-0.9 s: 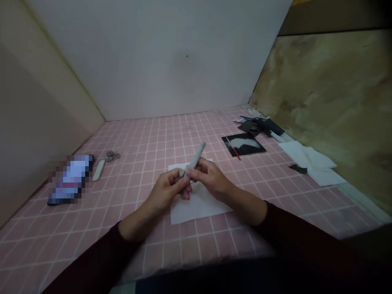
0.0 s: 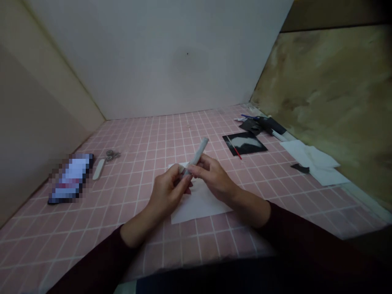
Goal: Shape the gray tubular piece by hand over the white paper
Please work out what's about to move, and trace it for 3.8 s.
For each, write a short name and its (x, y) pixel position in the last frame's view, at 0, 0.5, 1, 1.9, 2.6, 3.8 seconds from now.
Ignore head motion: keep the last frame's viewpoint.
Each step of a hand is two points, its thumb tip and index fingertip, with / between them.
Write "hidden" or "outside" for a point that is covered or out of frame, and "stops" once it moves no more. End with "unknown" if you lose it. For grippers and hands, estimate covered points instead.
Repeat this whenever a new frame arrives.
right hand: (188, 164)/(193, 165) (194, 158)/(198, 161) (188, 168)/(189, 167) (189, 163)/(194, 166) stops

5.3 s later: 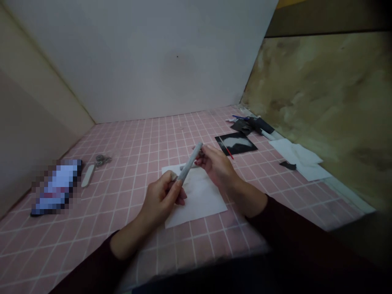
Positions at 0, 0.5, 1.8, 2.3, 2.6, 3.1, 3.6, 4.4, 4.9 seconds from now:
left hand: (183, 180)/(180, 190) (186, 184)/(180, 194) (184, 182)/(177, 192) (187, 187)/(179, 195) (190, 185)/(182, 194) (186, 180)/(183, 187) stops
right hand: (202, 144)/(198, 150) (203, 143)/(201, 148) (193, 157)/(190, 151) (193, 158)/(192, 154) (193, 157)/(190, 153) (196, 151)/(194, 150) (186, 165)/(188, 166) (185, 167)/(191, 169) (180, 171)/(188, 172)

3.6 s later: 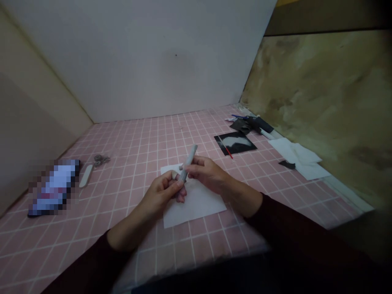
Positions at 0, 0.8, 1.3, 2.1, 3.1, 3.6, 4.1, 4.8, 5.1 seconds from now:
right hand: (185, 165)/(187, 166) (184, 167)/(190, 168) (179, 171)/(187, 172) (181, 179)/(179, 175) (183, 166)/(188, 166) (190, 158)/(195, 161) (186, 161)/(191, 164) stops

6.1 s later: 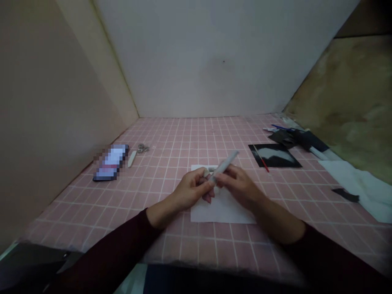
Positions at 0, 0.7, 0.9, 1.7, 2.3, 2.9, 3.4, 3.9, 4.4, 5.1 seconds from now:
left hand: (220, 182)/(212, 184) (216, 184)/(210, 188) (215, 183)/(210, 186) (217, 180)/(212, 185) (217, 179)/(212, 184) (217, 179)/(210, 184) (213, 181)/(208, 187) (217, 179)/(211, 185) (218, 179)/(212, 185) (210, 184)/(207, 188)
right hand: (218, 171)/(221, 173) (222, 165)/(225, 169) (218, 168)/(221, 170) (223, 165)/(224, 168) (221, 171)/(218, 170) (220, 167)/(222, 168) (215, 171)/(217, 172) (223, 164)/(224, 168) (229, 161)/(229, 165) (223, 162)/(226, 167)

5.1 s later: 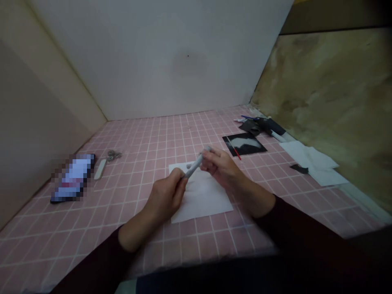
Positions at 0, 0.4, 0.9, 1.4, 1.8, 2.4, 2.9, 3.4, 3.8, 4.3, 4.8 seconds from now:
gray rolled tube: (195, 165) (193, 167) (193, 164) (197, 157) (197, 165) (191, 166) stops
left hand: (186, 183)/(184, 187) (186, 183)/(184, 187) (189, 177)/(186, 183) (183, 172)/(185, 180) (189, 178)/(188, 181) (186, 178)/(182, 183) (187, 176)/(184, 183) (187, 177)/(188, 184) (187, 177)/(183, 186) (186, 180)/(182, 186) (188, 177)/(187, 185)
right hand: (194, 159)/(199, 163) (197, 156)/(202, 161) (192, 166)/(193, 166) (194, 162)/(196, 163) (184, 176)/(189, 179) (194, 159)/(199, 162) (187, 169)/(192, 168) (191, 168)/(192, 168) (191, 162)/(196, 165) (194, 160)/(198, 163) (187, 174)/(188, 173)

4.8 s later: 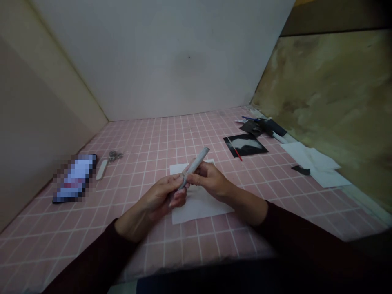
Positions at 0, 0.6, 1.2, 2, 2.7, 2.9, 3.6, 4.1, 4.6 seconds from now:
left hand: (189, 177)/(188, 185) (187, 181)/(182, 187) (189, 176)/(188, 184) (186, 182)/(182, 187) (186, 175)/(186, 184) (183, 173)/(184, 182) (181, 171)/(178, 176) (181, 181)/(188, 168) (180, 174)/(186, 169)
right hand: (188, 174)/(189, 173) (202, 153)/(204, 158) (192, 167)/(194, 168) (198, 156)/(201, 161) (195, 164)/(196, 165) (199, 157)/(200, 161) (207, 146)/(205, 151) (204, 150)/(204, 155) (203, 154)/(203, 152)

